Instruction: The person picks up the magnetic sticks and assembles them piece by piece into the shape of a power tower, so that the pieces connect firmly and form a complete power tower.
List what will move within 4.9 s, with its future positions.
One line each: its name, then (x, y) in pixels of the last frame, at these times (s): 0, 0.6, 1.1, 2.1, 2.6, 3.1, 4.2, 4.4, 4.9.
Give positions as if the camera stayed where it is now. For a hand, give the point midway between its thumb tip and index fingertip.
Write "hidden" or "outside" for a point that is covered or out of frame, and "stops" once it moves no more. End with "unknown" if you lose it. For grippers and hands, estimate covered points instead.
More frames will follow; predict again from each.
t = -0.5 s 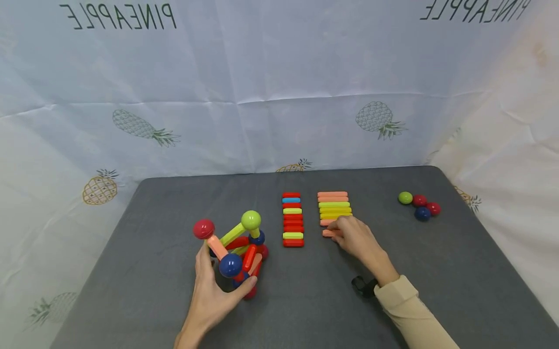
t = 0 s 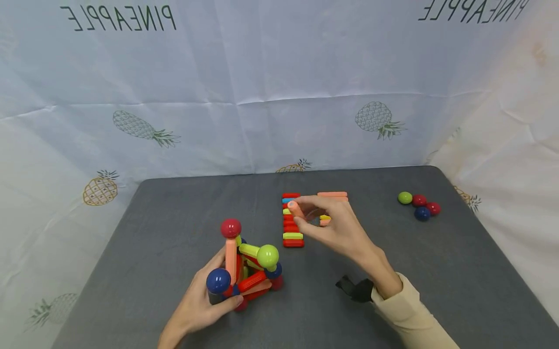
long peach magnetic stick: (297, 212) (246, 260) (247, 267) (247, 269) (247, 268) (246, 268) hidden hidden hidden
short red magnetic stick: (293, 243) (293, 243) (293, 243) (293, 243) (291, 244) (291, 244) (240, 264) (236, 266) (242, 261)
left hand: (239, 271) (241, 267) (234, 266) (219, 269) stops
right hand: (293, 218) (238, 266) (243, 274) (273, 224) (290, 250) (287, 247) (234, 273) (233, 274) (234, 269)

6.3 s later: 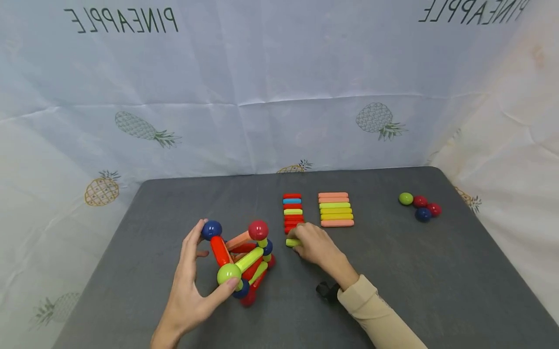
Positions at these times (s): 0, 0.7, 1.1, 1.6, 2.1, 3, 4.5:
magnetic stick-and-ball tower: (242, 262) (252, 263) (251, 261) (247, 260) (245, 258) (243, 255) (257, 261)
short red magnetic stick: (220, 252) (240, 241) (241, 238) (241, 238) (237, 234) (233, 229) (265, 227)
short lime magnetic stick: (294, 242) (259, 243) (253, 256) (247, 262) (241, 254) (235, 252) (248, 238)
short red magnetic stick: (290, 230) (290, 230) (290, 230) (290, 230) (290, 230) (293, 230) (261, 255)
left hand: (218, 250) (230, 252) (230, 254) (229, 255) (217, 251) (230, 246) (239, 249)
right hand: (290, 245) (249, 253) (242, 269) (242, 272) (239, 263) (291, 234) (256, 265)

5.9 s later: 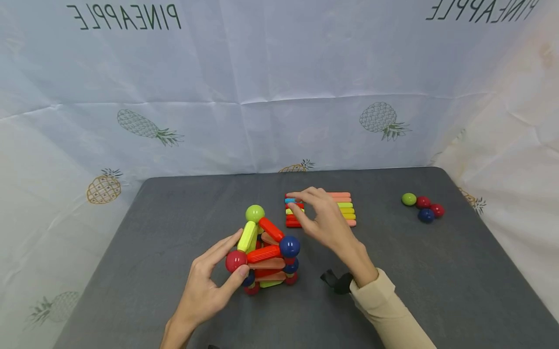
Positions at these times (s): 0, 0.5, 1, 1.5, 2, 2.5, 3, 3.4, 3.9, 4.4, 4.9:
short red magnetic stick: (294, 224) (295, 224) (292, 214) (257, 201) stops
short red magnetic stick: (293, 217) (293, 217) (293, 217) (293, 217) (293, 217) (295, 218) (296, 222) (293, 205) (290, 239) stops
left hand: (245, 251) (246, 252) (246, 252) (246, 251) (246, 252) (247, 251) (246, 251) (247, 252) (246, 251) (239, 235) (252, 230)
right hand: (287, 207) (292, 228) (283, 216) (255, 205) (273, 192) (291, 220) (290, 224) (290, 208) (287, 241) (287, 243) (298, 221)

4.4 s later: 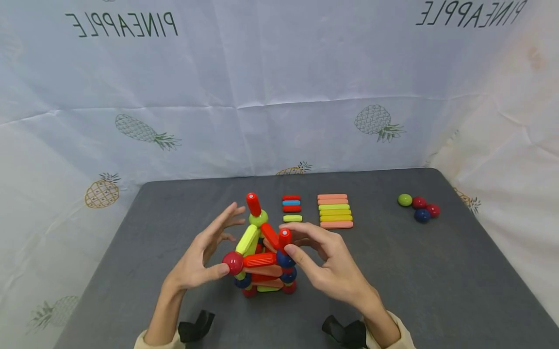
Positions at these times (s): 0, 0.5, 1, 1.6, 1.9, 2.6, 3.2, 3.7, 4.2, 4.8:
magnetic stick-and-ball tower: (260, 258) (261, 257) (255, 263) (254, 246) stops
short red magnetic stick: (271, 236) (270, 236) (256, 237) (241, 221) (244, 223) stops
short lime magnetic stick: (247, 239) (247, 241) (236, 253) (247, 243) (255, 242) stops
short red magnetic stick: (259, 260) (260, 260) (258, 262) (264, 224) stops
short red magnetic stick: (253, 205) (252, 206) (227, 216) (214, 228) (222, 234) stops
short red magnetic stick: (285, 239) (285, 242) (275, 230) (252, 192) stops
short lime magnetic stick: (293, 218) (293, 218) (292, 218) (291, 230) (292, 213) (281, 223) (280, 227) stops
left hand: (236, 236) (248, 231) (237, 244) (237, 238) (245, 239) (245, 239) (230, 245) (242, 199) (257, 200) (256, 201)
right hand: (283, 243) (294, 222) (290, 224) (289, 231) (289, 217) (279, 231) (292, 228) (373, 200) (413, 213) (414, 214)

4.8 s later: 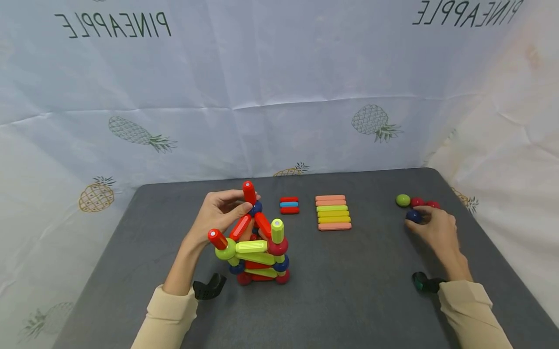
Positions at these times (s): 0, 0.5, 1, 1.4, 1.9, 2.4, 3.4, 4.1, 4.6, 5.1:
blue magnetic ball: (414, 217) (314, 173) (244, 173) (245, 175) stops
red magnetic ball: (432, 207) (432, 207) (432, 207) (432, 207) (432, 207) (432, 207) (433, 208) (401, 173) (305, 199) (274, 214)
left hand: (253, 204) (240, 202) (228, 245) (236, 247) stops
right hand: (412, 215) (314, 175) (244, 175) (241, 178) (240, 180) (334, 154) (436, 211) (403, 173) (306, 200) (272, 219)

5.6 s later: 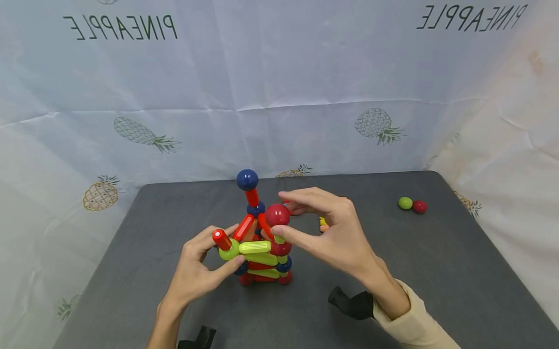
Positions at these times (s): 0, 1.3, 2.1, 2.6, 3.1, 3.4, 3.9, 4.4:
magnetic stick-and-ball tower: (257, 246) (256, 246) (262, 254) (261, 259) (262, 239) (263, 238) (264, 238) (264, 233)
short red magnetic stick: (244, 228) (244, 229) (244, 243) (241, 256) (260, 240) (264, 239) (265, 239) (267, 234)
short lime magnetic stick: (255, 247) (254, 248) (263, 257) (269, 260) (276, 222) (275, 219) (276, 220) (276, 215)
short red magnetic stick: (265, 225) (265, 226) (266, 232) (260, 237) (255, 219) stops
short red magnetic stick: (221, 239) (221, 240) (231, 261) (247, 276) (287, 235) (289, 234) (290, 231) (292, 222)
short red magnetic stick: (252, 198) (252, 199) (244, 210) (230, 225) (231, 228) (234, 230) stops
short lime magnetic stick: (279, 237) (280, 236) (286, 235) (282, 229) (268, 193) (265, 192) (265, 192) (260, 190)
blue magnetic ball: (247, 179) (246, 180) (237, 192) (220, 209) (224, 211) (228, 215) stops
red magnetic ball: (278, 216) (277, 217) (284, 217) (278, 211) (264, 176) (261, 175) (261, 175) (255, 172)
lime magnetic ball: (405, 204) (402, 205) (381, 208) (345, 184) (290, 209) (288, 212) (289, 212) (290, 203)
left hand: (239, 247) (239, 248) (236, 236) (245, 250) (249, 237) (251, 238) stops
right hand: (282, 215) (403, 202) (381, 206) (344, 188) (287, 216) (283, 216) (297, 204) (328, 223)

